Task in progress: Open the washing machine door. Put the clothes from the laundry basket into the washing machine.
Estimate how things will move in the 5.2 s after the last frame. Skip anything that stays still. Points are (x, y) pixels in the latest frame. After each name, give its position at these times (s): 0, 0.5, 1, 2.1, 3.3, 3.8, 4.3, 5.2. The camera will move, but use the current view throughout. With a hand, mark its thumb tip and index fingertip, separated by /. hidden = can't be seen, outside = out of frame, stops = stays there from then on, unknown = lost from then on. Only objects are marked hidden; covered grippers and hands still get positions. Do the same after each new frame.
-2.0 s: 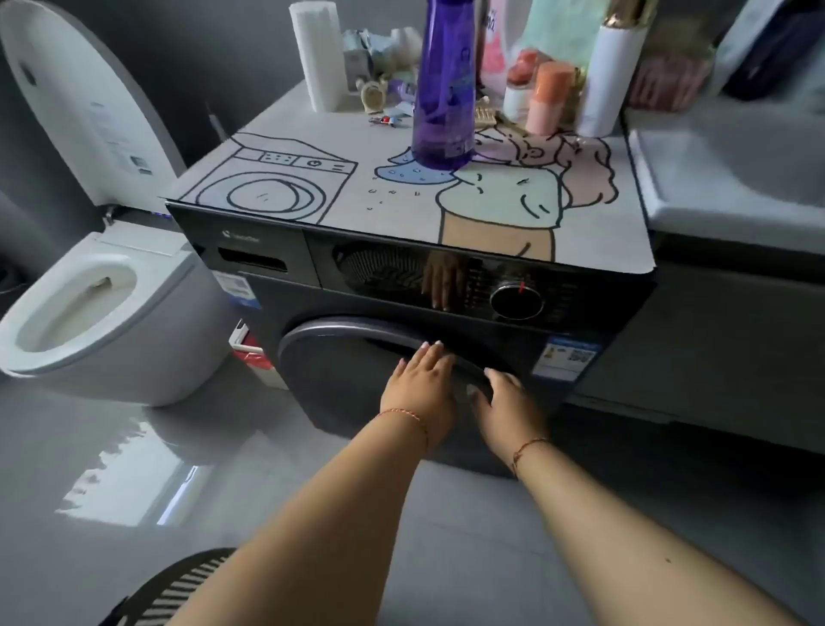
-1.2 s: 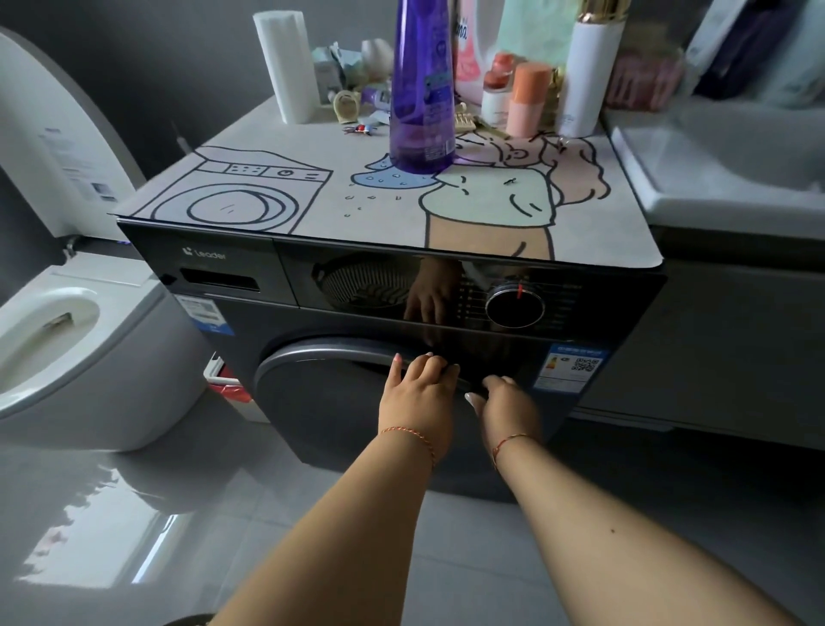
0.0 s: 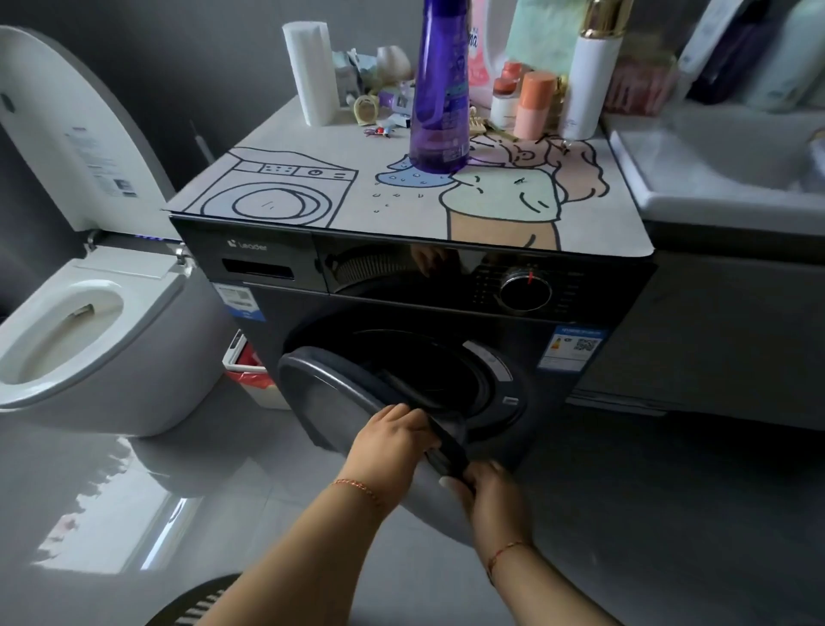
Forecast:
round washing machine door: (367, 432) (355, 478) (355, 463) (374, 462) (321, 494) (290, 510) (236, 552) (170, 492)
olive green laundry basket: (200, 607) (200, 607) (200, 607) outside outside outside outside outside
left hand: (419, 465)/(442, 452) (357, 554)/(377, 520) (302, 570)/(300, 507) outside outside outside outside outside
right hand: (454, 482)/(450, 491) (376, 553)/(390, 564) outside/(336, 606) outside outside outside outside (292, 606)/(289, 560)

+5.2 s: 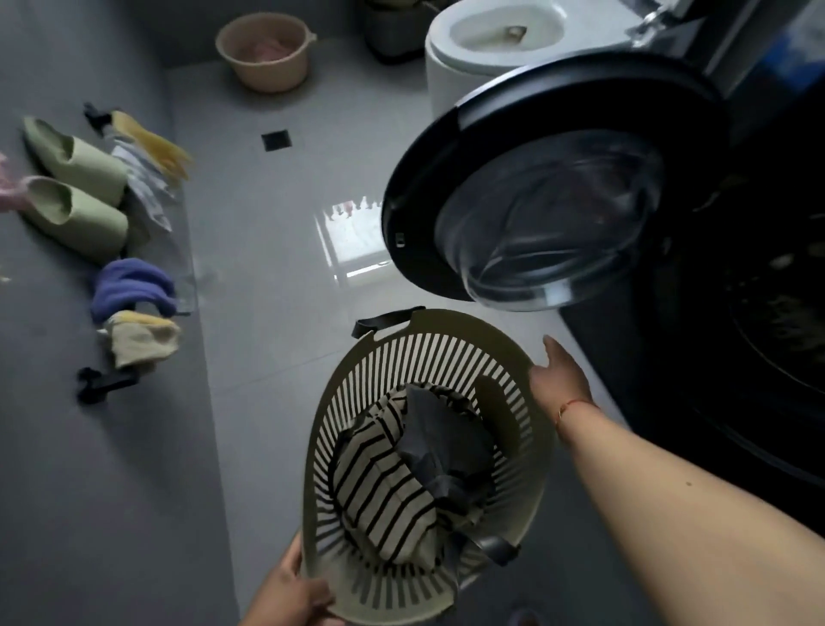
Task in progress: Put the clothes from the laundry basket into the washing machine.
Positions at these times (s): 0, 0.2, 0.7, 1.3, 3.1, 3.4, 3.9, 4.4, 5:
olive green laundry basket: (425, 465) (520, 469) (661, 458) (779, 403) stops
beige and black striped garment: (380, 490) (380, 490) (380, 490) (569, 458) outside (770, 351) outside (800, 343) (812, 345)
left hand: (344, 596)/(343, 521) (436, 565)/(418, 488) (514, 485)/(513, 480) (572, 406)/(562, 401) outside (744, 295)/(719, 314) outside (795, 295)/(792, 339) (795, 256)/(800, 292)
right hand: (532, 363)/(548, 335) (618, 414)/(632, 395) (671, 464)/(675, 448) (620, 430)/(654, 437) outside outside/(787, 373) outside outside/(753, 336) outside/(781, 333)

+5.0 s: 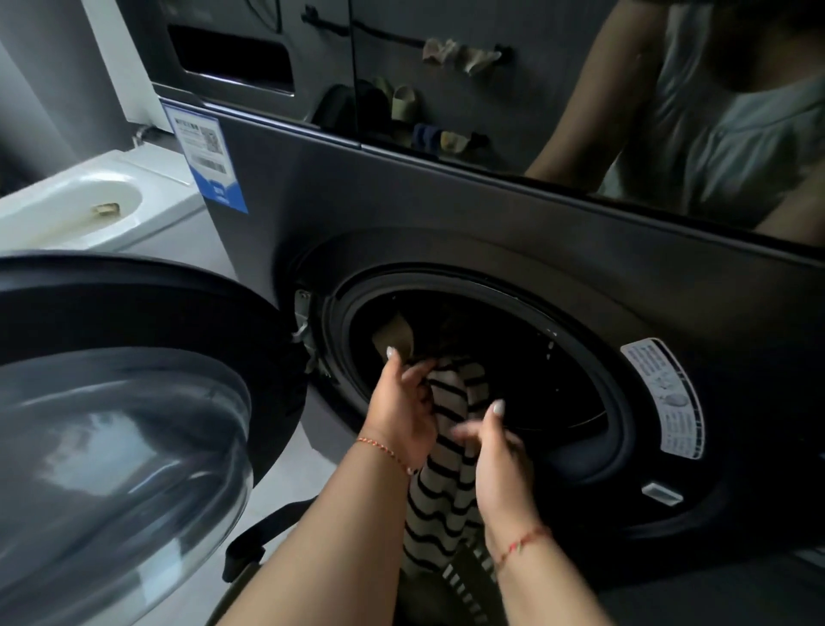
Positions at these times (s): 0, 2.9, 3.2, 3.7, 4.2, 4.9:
dark gray garment: hidden (447, 435) (459, 440) (412, 487) (428, 458) (449, 430)
left hand: (397, 345)/(438, 363) (424, 385)/(433, 360) (421, 372)/(430, 358) (383, 509)/(381, 486) (422, 561)/(417, 538) (443, 362)/(455, 346)
right hand: (491, 397)/(440, 427) (506, 395)/(487, 367) (397, 490)/(387, 462) (472, 413)/(464, 390) (531, 477)/(482, 477) (537, 423)/(449, 414)

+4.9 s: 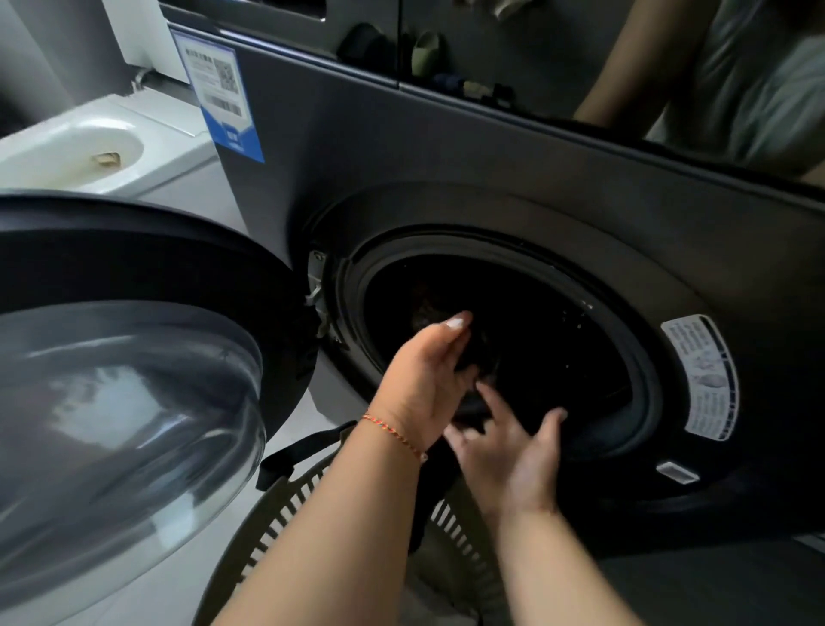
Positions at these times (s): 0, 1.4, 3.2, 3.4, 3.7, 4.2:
dark gray garment: (464, 400) (486, 345) hidden hidden hidden hidden
bunch of light-colored socks: hidden hidden hidden outside (394, 621) (407, 591)
left hand: (466, 331)/(479, 315) (388, 370)/(429, 367) unknown
right hand: (555, 397)/(464, 384) (523, 289)/(505, 302) (400, 549)/outside (464, 542)/(416, 595) (463, 543)/(395, 589) (509, 530)/(439, 568)

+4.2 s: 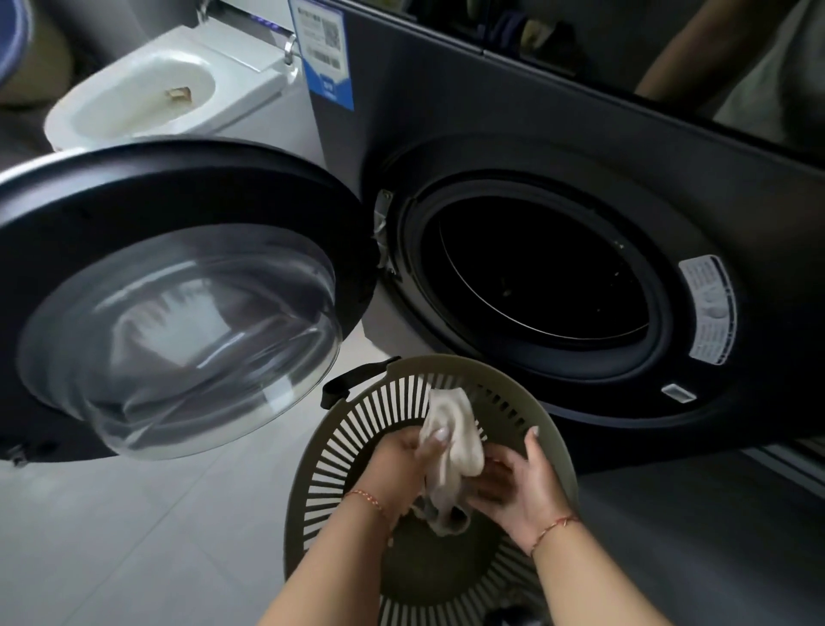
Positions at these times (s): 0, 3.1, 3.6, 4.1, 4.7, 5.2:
olive green laundry basket: (432, 510) (432, 510) (432, 510) (432, 510) (441, 501) (462, 543)
bunch of light-colored socks: (447, 458) hidden (562, 254) (561, 287) stops
left hand: (451, 430)/(457, 450) (470, 264)/(500, 266) (455, 272)/(481, 275) (421, 332)/(436, 334) (417, 388)/(428, 384) (427, 403)/(437, 408)

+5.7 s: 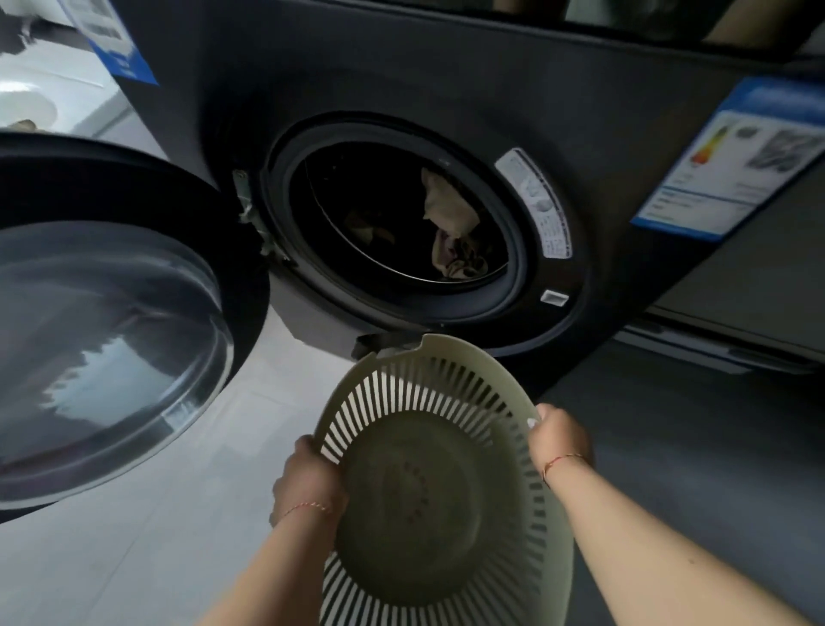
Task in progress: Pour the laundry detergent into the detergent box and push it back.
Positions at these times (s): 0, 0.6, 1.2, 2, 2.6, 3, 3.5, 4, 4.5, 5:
round washing machine door: (103, 323) (103, 323) (103, 323) (103, 323) (46, 343) outside (22, 214) hidden hidden hidden
olive green laundry basket: (438, 497) (712, 560) outside hidden hidden hidden hidden hidden hidden hidden
left hand: (329, 459)/(319, 441) (593, 448)/(591, 447) (750, 456)/(712, 403) outside outside outside (30, 309)/outside outside outside outside
right hand: (542, 423)/(532, 428) outside outside (152, 276)/(111, 269) outside outside (7, 182)/outside unknown

